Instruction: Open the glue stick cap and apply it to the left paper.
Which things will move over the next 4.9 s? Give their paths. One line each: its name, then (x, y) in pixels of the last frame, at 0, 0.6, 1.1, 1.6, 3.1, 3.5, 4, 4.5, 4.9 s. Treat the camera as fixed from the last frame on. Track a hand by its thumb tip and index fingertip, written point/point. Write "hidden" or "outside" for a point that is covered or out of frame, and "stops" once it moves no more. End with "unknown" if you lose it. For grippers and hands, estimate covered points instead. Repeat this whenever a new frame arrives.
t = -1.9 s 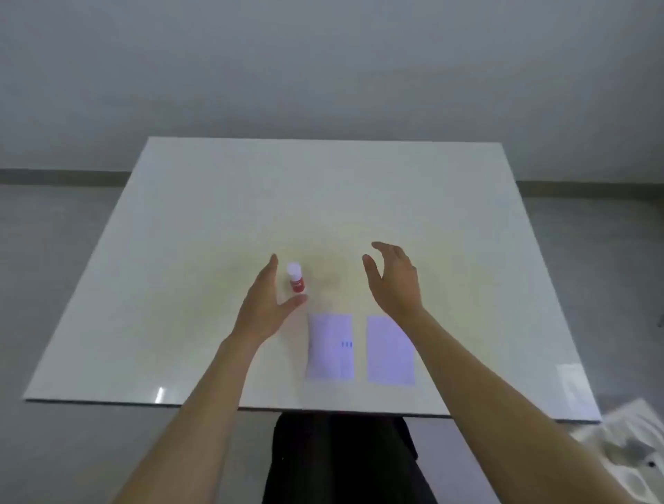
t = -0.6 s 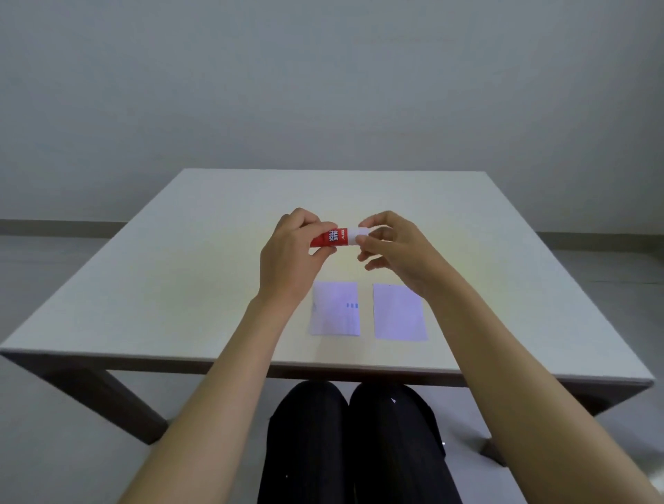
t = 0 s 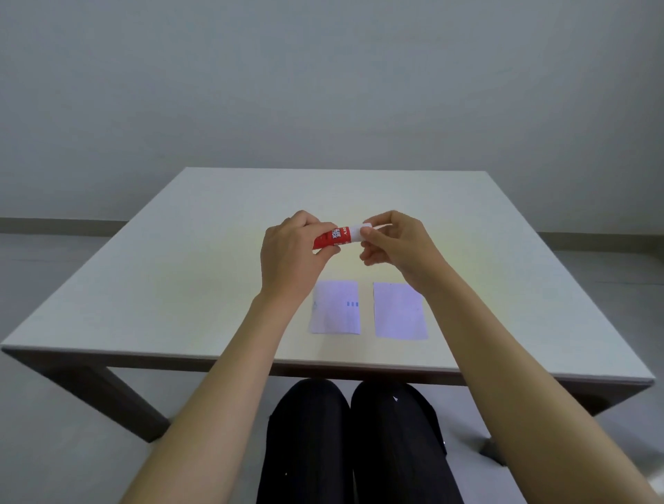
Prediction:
red glue stick: (332, 238) (315, 242) (335, 230) (357, 231) (359, 239) (359, 240) (370, 271) (328, 300) (339, 305)
white glue stick cap: (361, 232) (431, 256) stops
left hand: (337, 245)/(333, 225) (324, 242)/(322, 235) (344, 224)/(334, 229) (366, 226)/(357, 228) (366, 235)/(359, 232) (366, 245)/(364, 238) (323, 313)/(323, 273) (327, 323)/(329, 279) (326, 325)/(325, 278)
right hand: (363, 229)/(364, 231) (440, 253)/(435, 254) (359, 255)/(359, 240) (398, 236)/(380, 258) (386, 240)/(374, 265) (367, 245)/(350, 248) (374, 263)/(368, 265) (321, 303)/(316, 304) (330, 306)/(328, 304)

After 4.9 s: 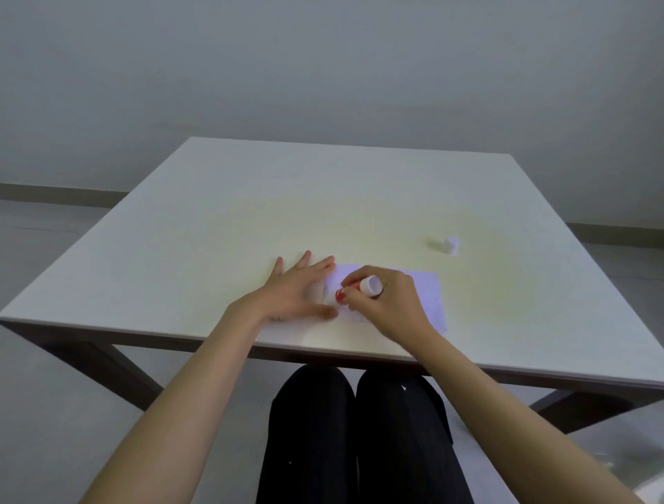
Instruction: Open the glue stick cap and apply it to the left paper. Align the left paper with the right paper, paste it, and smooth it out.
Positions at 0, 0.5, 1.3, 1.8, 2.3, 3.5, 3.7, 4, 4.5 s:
red glue stick: (355, 291) (361, 293) (399, 302) (385, 283) (368, 269) (376, 266) (361, 264) (305, 207) (302, 222)
paper slip with printed text: (342, 283) (342, 283) (342, 283) (342, 283) (342, 283) (342, 283) (342, 283) (342, 283) (363, 278)
left hand: (338, 311)/(337, 260) (337, 310)/(335, 259) (335, 309)/(333, 258) (337, 311)/(335, 259) (337, 313)/(336, 260) (379, 262)/(377, 249) (375, 258)/(371, 251) (315, 202)/(309, 195) (309, 218)/(300, 214)
right hand: (344, 291)/(342, 289) (351, 293)/(346, 291) (395, 301)/(385, 301) (379, 285)/(373, 283) (357, 268)/(355, 266) (381, 262)/(373, 254) (367, 263)/(358, 250) (355, 288)/(353, 270) (328, 311)/(333, 308)

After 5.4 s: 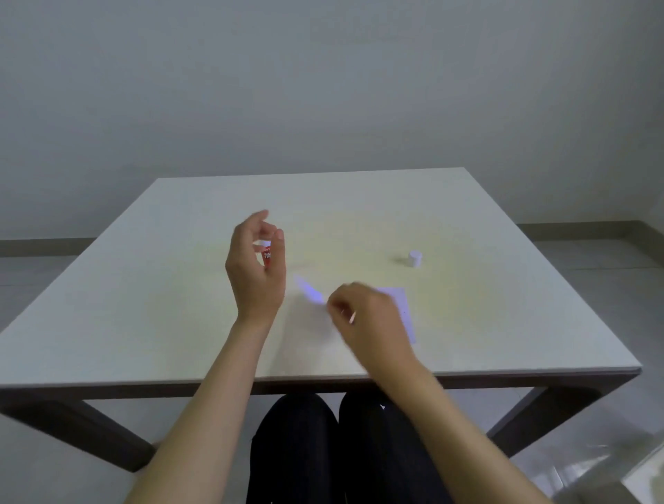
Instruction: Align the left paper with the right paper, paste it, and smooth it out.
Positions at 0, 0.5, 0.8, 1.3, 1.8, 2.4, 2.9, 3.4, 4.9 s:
paper slip with printed text: (312, 293) (378, 256) (398, 268) (393, 300) (394, 304) (394, 309) (393, 311) (391, 315) (340, 311)
left hand: (273, 229)/(262, 213) (349, 267)/(347, 265) (369, 272)/(350, 263) (361, 315)/(344, 299) (363, 321)/(343, 307) (364, 324)/(349, 309) (360, 328)/(352, 314) (367, 328)/(364, 305) (340, 324)/(335, 282)
right hand: (336, 310)/(333, 317) (402, 278)/(403, 279) (416, 287)/(418, 287) (412, 312)/(413, 320) (415, 319)/(416, 328) (420, 326)/(417, 331) (421, 330)/(417, 333) (419, 328)/(423, 327) (326, 329)/(328, 294)

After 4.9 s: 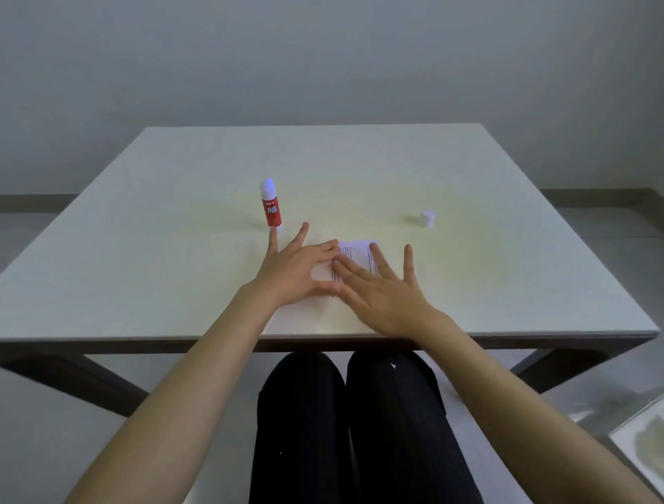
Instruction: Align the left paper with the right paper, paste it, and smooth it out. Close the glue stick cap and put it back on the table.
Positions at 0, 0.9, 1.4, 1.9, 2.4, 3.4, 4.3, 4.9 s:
red glue stick: (272, 208) (272, 208) (272, 208) (272, 208) (272, 208) (321, 205) (340, 206) (339, 203)
left hand: (347, 284)/(342, 240) (351, 292)/(338, 242) (348, 291)/(338, 241) (348, 291)/(339, 242) (347, 291)/(339, 243) (324, 194)/(325, 193) (343, 193)/(339, 195) (346, 187)/(341, 187)
right hand: (334, 288)/(335, 252) (338, 288)/(364, 245) (342, 275)/(372, 238) (331, 287)/(339, 242) (335, 300)/(331, 260) (351, 213)/(333, 223) (343, 240)/(358, 241) (340, 234)/(361, 224)

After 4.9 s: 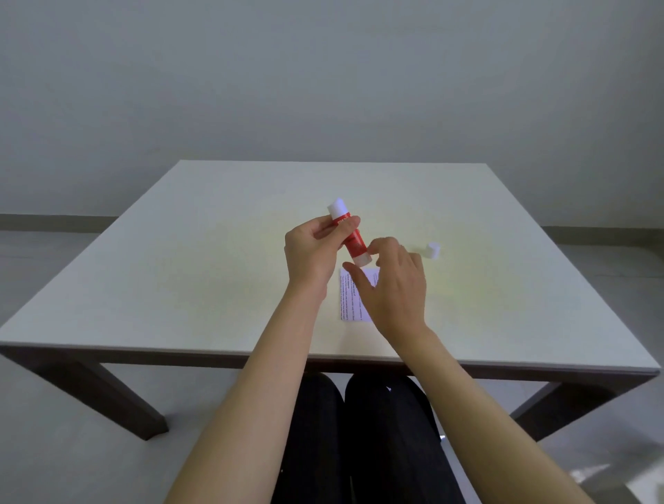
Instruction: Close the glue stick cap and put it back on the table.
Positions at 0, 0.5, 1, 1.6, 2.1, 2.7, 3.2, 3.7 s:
red glue stick: (351, 234) (350, 233) (304, 226) (335, 237) (338, 253) (347, 259) (310, 232) (311, 238)
white glue stick cap: (433, 250) (433, 250) (409, 239) (372, 221) (362, 245) (370, 252) (308, 211) (310, 219)
left hand: (357, 220)/(353, 220) (351, 217)/(351, 226) (311, 234)/(313, 223) (336, 240)/(344, 218) (344, 255)/(346, 238) (352, 262)/(357, 247) (316, 232)/(306, 229) (318, 244)/(308, 238)
right hand: (350, 262)/(371, 253) (356, 256)/(372, 256) (414, 240)/(427, 204) (370, 227)/(369, 213) (359, 229)/(369, 254) (366, 235)/(379, 259) (422, 259)/(407, 268) (422, 257)/(406, 262)

